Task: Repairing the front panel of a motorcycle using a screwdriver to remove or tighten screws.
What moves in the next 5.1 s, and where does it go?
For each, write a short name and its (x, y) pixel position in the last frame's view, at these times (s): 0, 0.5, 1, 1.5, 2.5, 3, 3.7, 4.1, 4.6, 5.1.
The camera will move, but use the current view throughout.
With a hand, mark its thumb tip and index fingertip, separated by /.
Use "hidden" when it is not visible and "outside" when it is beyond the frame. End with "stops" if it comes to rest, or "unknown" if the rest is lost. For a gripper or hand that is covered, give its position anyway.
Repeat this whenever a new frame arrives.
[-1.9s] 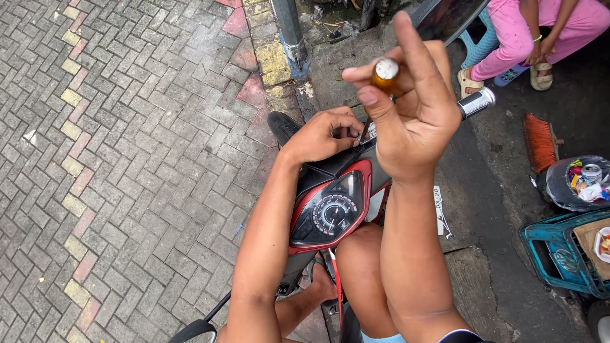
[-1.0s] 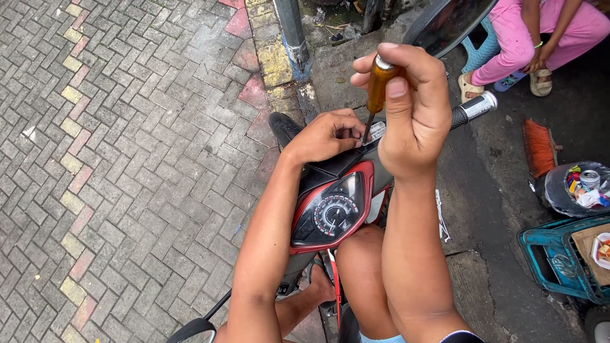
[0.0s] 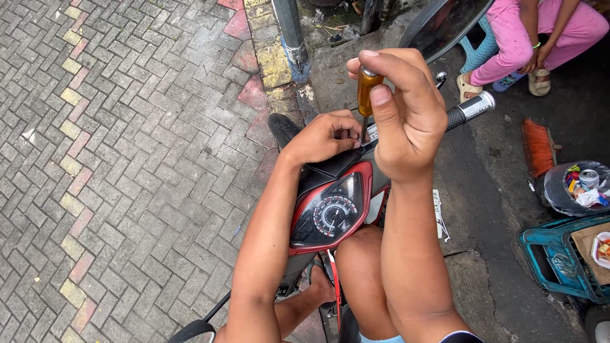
amber-handled screwdriver: (367, 103) (367, 100) (368, 102) (366, 108) (367, 106) (371, 98) (366, 98) (369, 97) (373, 96) (382, 88)
right hand: (375, 90)/(367, 58) (379, 85)/(368, 50) (377, 87)/(368, 55) (374, 94)/(363, 70) (373, 90)/(363, 65) (360, 96)/(366, 62) (370, 83)/(364, 47) (376, 78)/(372, 44) (380, 78)/(377, 40) (385, 71)/(393, 33)

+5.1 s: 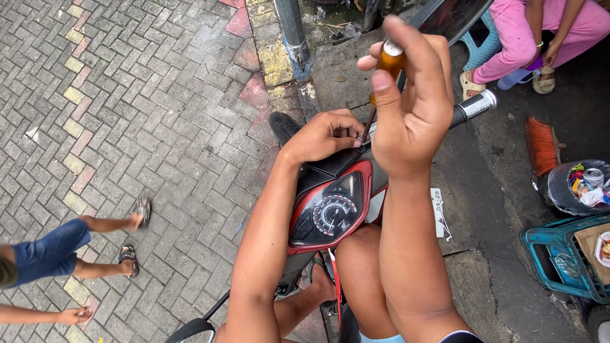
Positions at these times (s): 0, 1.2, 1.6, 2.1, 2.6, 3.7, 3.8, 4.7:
amber-handled screwdriver: (380, 86) (398, 90) (431, 88) (429, 89) (429, 88) (387, 90) (384, 91) (360, 89)
right hand: (383, 69)/(391, 30) (421, 69)/(433, 27) (470, 65)/(489, 20) (464, 65)/(484, 21) (464, 65)/(485, 20) (406, 72)/(412, 38) (402, 72)/(407, 39) (351, 87)/(343, 70)

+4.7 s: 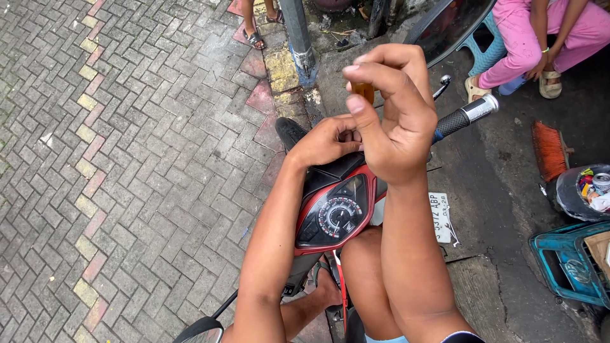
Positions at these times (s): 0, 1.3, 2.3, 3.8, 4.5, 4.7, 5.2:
amber-handled screwdriver: (363, 93) (353, 94) (361, 107) (358, 98) (373, 100) (356, 97) (364, 107)
right hand: (355, 91)/(347, 76) (355, 93)/(338, 72) (356, 105)/(346, 82) (353, 93)/(340, 79) (347, 86)/(357, 64) (354, 99)/(343, 61) (345, 105)/(340, 75)

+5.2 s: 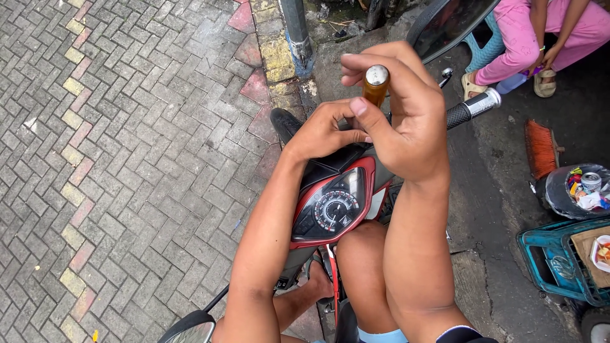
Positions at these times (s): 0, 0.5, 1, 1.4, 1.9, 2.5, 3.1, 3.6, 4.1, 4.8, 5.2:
amber-handled screwdriver: (374, 95) (360, 92) (371, 85) (356, 81) (368, 84) (362, 90) (368, 82) (365, 77) (355, 83) (360, 89) (367, 85)
right hand: (354, 93)/(349, 61) (349, 96)/(348, 62) (355, 84)/(379, 65) (355, 88)/(370, 50) (349, 84)/(356, 58) (342, 90)/(358, 62) (352, 81)/(369, 61) (359, 80)/(368, 58) (353, 87)/(350, 39) (348, 92)/(359, 77) (351, 86)/(372, 76)

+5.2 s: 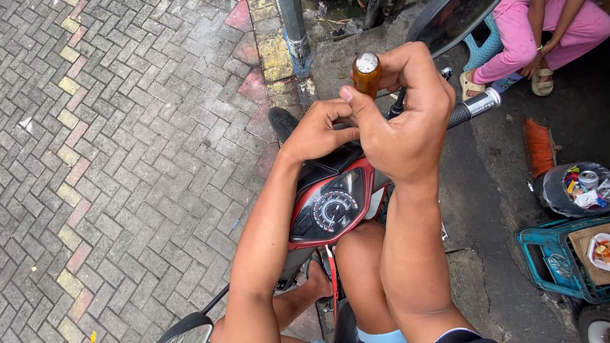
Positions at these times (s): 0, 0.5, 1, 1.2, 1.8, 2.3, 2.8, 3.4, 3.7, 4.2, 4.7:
amber-handled screwdriver: (366, 86) (372, 83) (374, 87) (382, 91) (489, 135) outside (471, 269) (395, 254) (351, 269) (362, 259) (361, 251)
left hand: (366, 132)/(356, 133) (372, 135)/(368, 133) (372, 135)/(368, 133) (373, 141)/(373, 125) (351, 130)/(352, 122) (364, 143)/(341, 115) (353, 145)/(343, 139) (334, 203)/(338, 180) (332, 208)/(339, 185) (365, 235)/(344, 199) (363, 230)/(351, 195)
right hand: (349, 86)/(372, 76) (364, 80)/(362, 48) (362, 82)/(362, 62) (371, 81)/(377, 54) (517, 119)/(528, 64) outside (467, 262)/(488, 253) (379, 288)/(379, 262) (343, 301)/(346, 286) (363, 273)/(359, 268) (364, 265)/(360, 262)

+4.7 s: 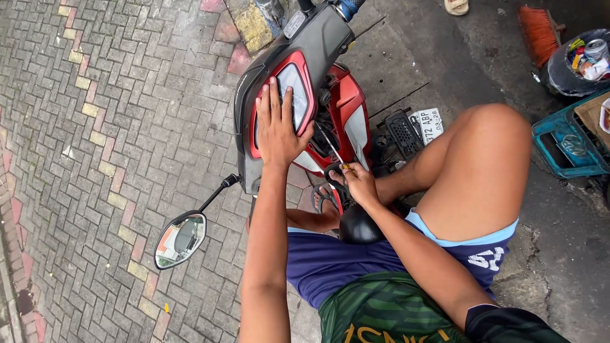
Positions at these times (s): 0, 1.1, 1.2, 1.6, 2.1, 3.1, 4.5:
amber-handled screwdriver: (339, 158) (344, 157) (346, 158) (347, 155) stops
right hand: (344, 169)/(342, 169) (350, 167)/(349, 165) (351, 167)/(350, 164) (351, 166)/(354, 160) (351, 163)/(355, 157) (352, 163)/(353, 159) (356, 162)/(358, 157)

